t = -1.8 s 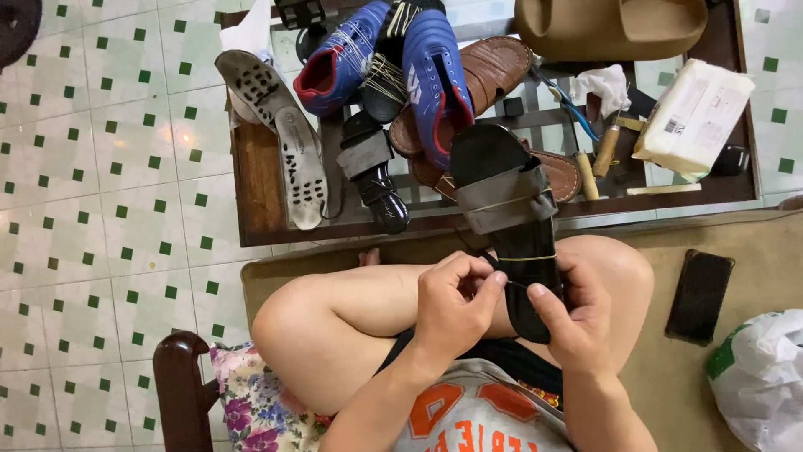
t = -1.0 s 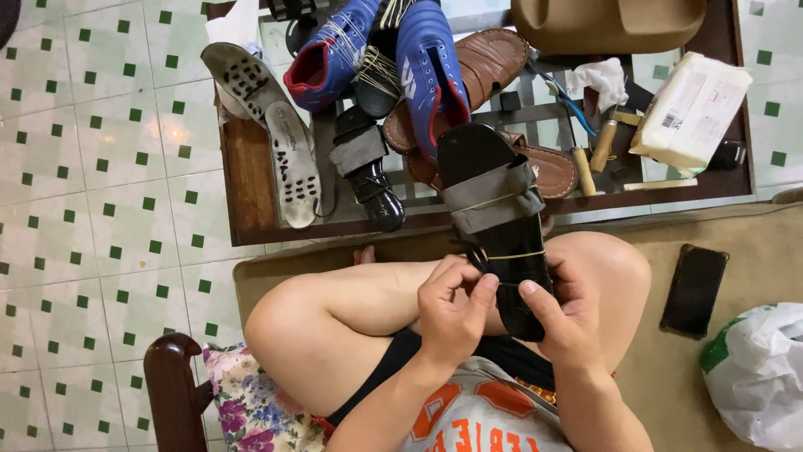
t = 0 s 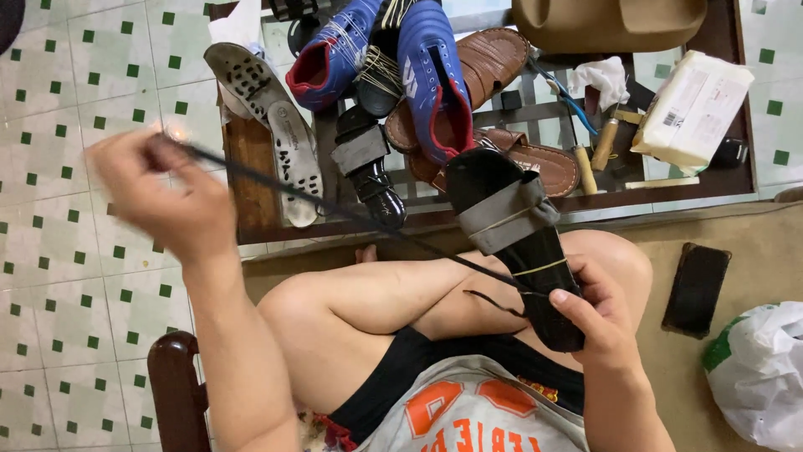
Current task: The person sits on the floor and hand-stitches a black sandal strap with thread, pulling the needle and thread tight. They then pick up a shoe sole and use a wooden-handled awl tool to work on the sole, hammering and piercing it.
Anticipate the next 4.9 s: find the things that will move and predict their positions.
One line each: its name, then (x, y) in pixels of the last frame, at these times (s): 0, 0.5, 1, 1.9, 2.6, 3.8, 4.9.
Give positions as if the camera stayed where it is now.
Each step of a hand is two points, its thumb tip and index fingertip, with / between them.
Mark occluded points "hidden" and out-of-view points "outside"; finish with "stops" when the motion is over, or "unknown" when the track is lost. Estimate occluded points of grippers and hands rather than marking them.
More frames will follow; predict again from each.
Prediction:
black sandal with grey strap and yellow rubber bands: (516, 242) (495, 236) (501, 230) (493, 232) (505, 232) (485, 221) (490, 213)
long black cord: (358, 220) (486, 274) (480, 262) (488, 273) (376, 218) (427, 269) (473, 293)
left hand: (156, 142)/(164, 142) (494, 276)/(488, 276) (477, 264)/(474, 280) (476, 273)/(503, 272) (196, 237)/(241, 201) (502, 330)/(496, 329) (459, 279)/(471, 274)
right hand: (559, 292)/(548, 277) (523, 298)/(516, 272) (525, 287)/(528, 271) (523, 282)/(521, 265) (536, 279)/(532, 260) (534, 263)/(511, 250) (537, 259)/(529, 245)

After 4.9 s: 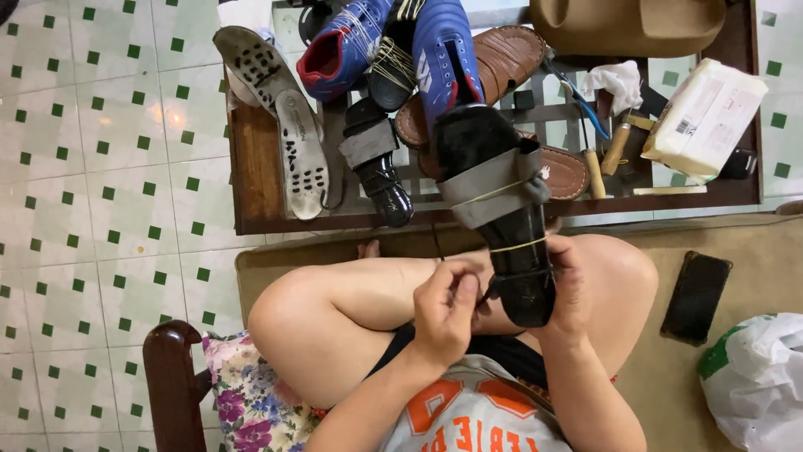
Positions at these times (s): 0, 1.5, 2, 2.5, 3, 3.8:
black sandal with grey strap and yellow rubber bands: (501, 211) (518, 202) (482, 179) (432, 46) (447, 62) (443, 70)
long black cord: (483, 291) (519, 278) (495, 249) (447, 123) (454, 131) (442, 136)
left hand: (470, 277)/(481, 272) (492, 325)/(498, 305) (483, 256)/(490, 246) (442, 136)/(445, 131) (451, 134)/(461, 118) (442, 127)/(432, 135)
right hand: (547, 260)/(540, 245) (516, 298)/(515, 260) (501, 265)/(520, 212) (459, 120)/(454, 99) (471, 129)/(472, 118) (466, 144)/(457, 140)

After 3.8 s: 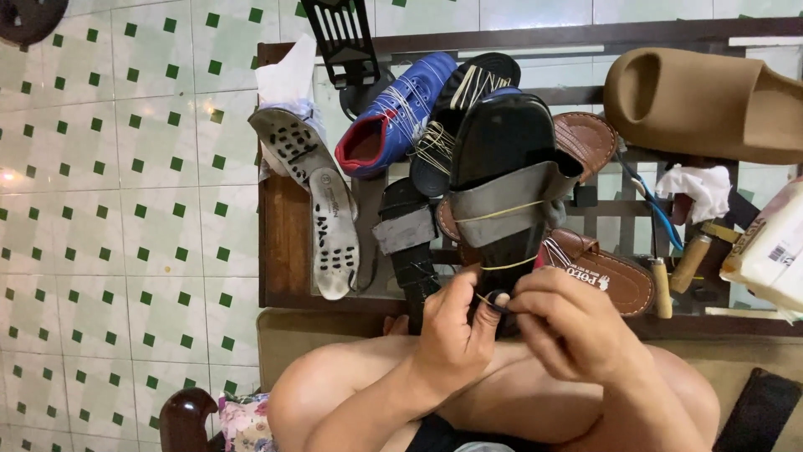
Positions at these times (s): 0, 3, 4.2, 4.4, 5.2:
black sandal with grey strap and yellow rubber bands: (504, 220) (144, 309) (423, 198) (427, 211) (428, 224)
long black cord: (497, 301) (355, 343) (794, 361) outside (697, 417)
left hand: (500, 300)/(485, 293) (167, 359)/(181, 357) (423, 252)/(420, 239) (433, 260)/(426, 242) (411, 255)/(417, 255)

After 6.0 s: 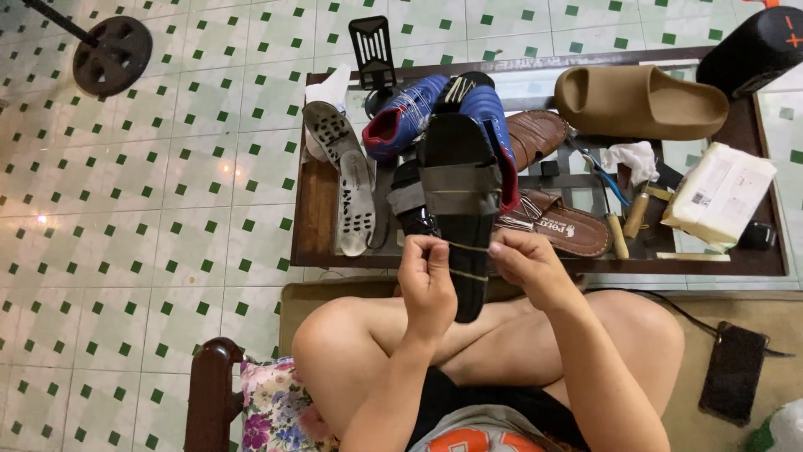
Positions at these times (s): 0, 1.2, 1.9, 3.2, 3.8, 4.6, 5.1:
black sandal with grey strap and yellow rubber bands: (459, 211) (477, 242) (496, 255) (521, 377) (508, 447) outside outside
long black cord: (665, 304) (674, 311) (663, 290) (685, 364) outside outside outside
left hand: (433, 242)/(443, 251) (454, 249)/(457, 277) (462, 253)/(467, 280) (501, 410)/(512, 407) outside outside outside
right hand: (495, 246)/(492, 264) (490, 264)/(486, 279) (513, 263)/(501, 271) (522, 441)/(530, 446) outside outside outside

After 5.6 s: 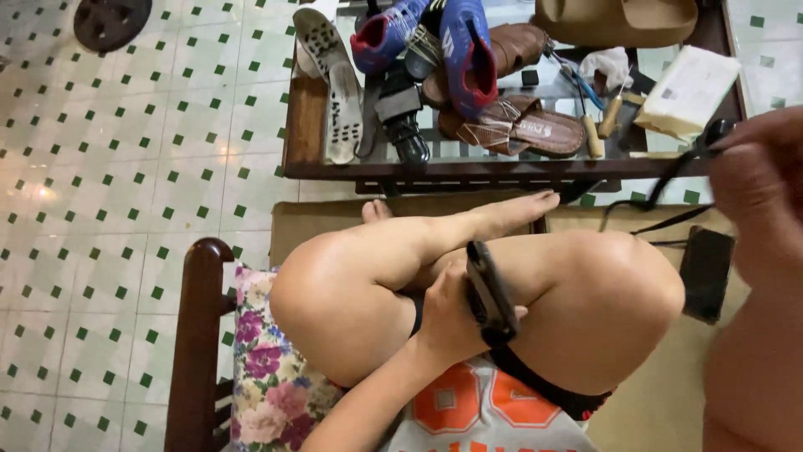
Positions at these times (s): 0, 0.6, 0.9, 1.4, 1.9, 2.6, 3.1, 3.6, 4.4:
black sandal with grey strap and yellow rubber bands: (489, 293) (462, 234) (469, 158) (478, 144) (465, 122) (456, 135) (432, 144) (448, 133) (444, 129)
long black cord: (652, 195) (524, 162) (509, 139) (489, 119) (502, 119) (477, 146) (448, 145) hidden hidden
left hand: (508, 307)/(473, 268) (490, 262)/(443, 225) (500, 209)/(461, 184) (502, 177)/(464, 167) (450, 130)/(461, 135) (436, 132)/(457, 152) (418, 133)/(437, 167) (426, 124)/(447, 160) (422, 139)/(425, 161)
right hand: (731, 151)/(725, 147) (554, 138)/(558, 140) (518, 144)/(518, 159) (494, 124)/(492, 114) (468, 139)/(464, 138) (471, 143)/(476, 161) (472, 136)/(473, 150) (473, 162)/(475, 170) (451, 159)/(473, 139)

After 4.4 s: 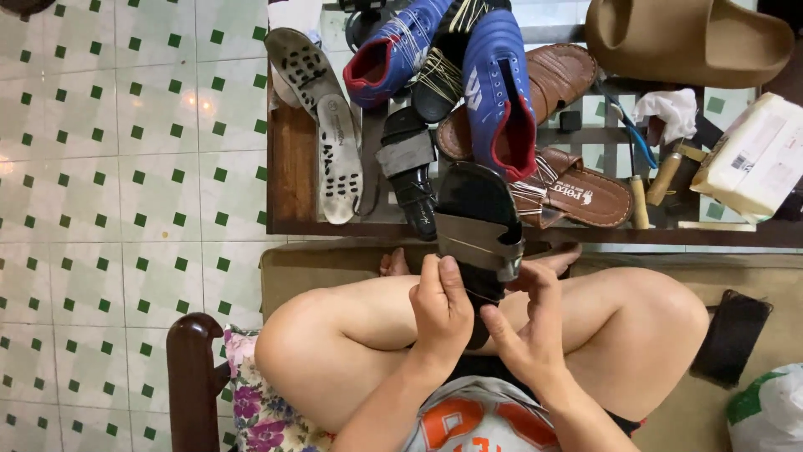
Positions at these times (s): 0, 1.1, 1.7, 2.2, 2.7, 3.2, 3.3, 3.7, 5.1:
black sandal with grey strap and yellow rubber bands: (477, 251) (529, 253) (516, 253) (498, 274) (497, 292) (507, 299) (501, 294) (479, 258) (508, 280)
long black cord: hidden (487, 290) (475, 276) (521, 299) (466, 279) (485, 283) (489, 284) (503, 287) (554, 288)
left hand: (449, 264)/(451, 285) (488, 294)/(492, 309) (486, 280)/(486, 291) (472, 268)/(469, 298) (481, 280)/(493, 307) (482, 293)/(503, 311) (477, 284)/(499, 286) (455, 234)/(463, 234) (479, 274)/(489, 292)
right hand: (489, 308)/(514, 266) (500, 288)/(483, 270) (510, 293)/(492, 267) (533, 308)/(534, 310) (514, 314)/(513, 330) (517, 281)/(524, 304) (518, 274)/(524, 298) (526, 289)/(519, 297) (545, 309)/(542, 303)

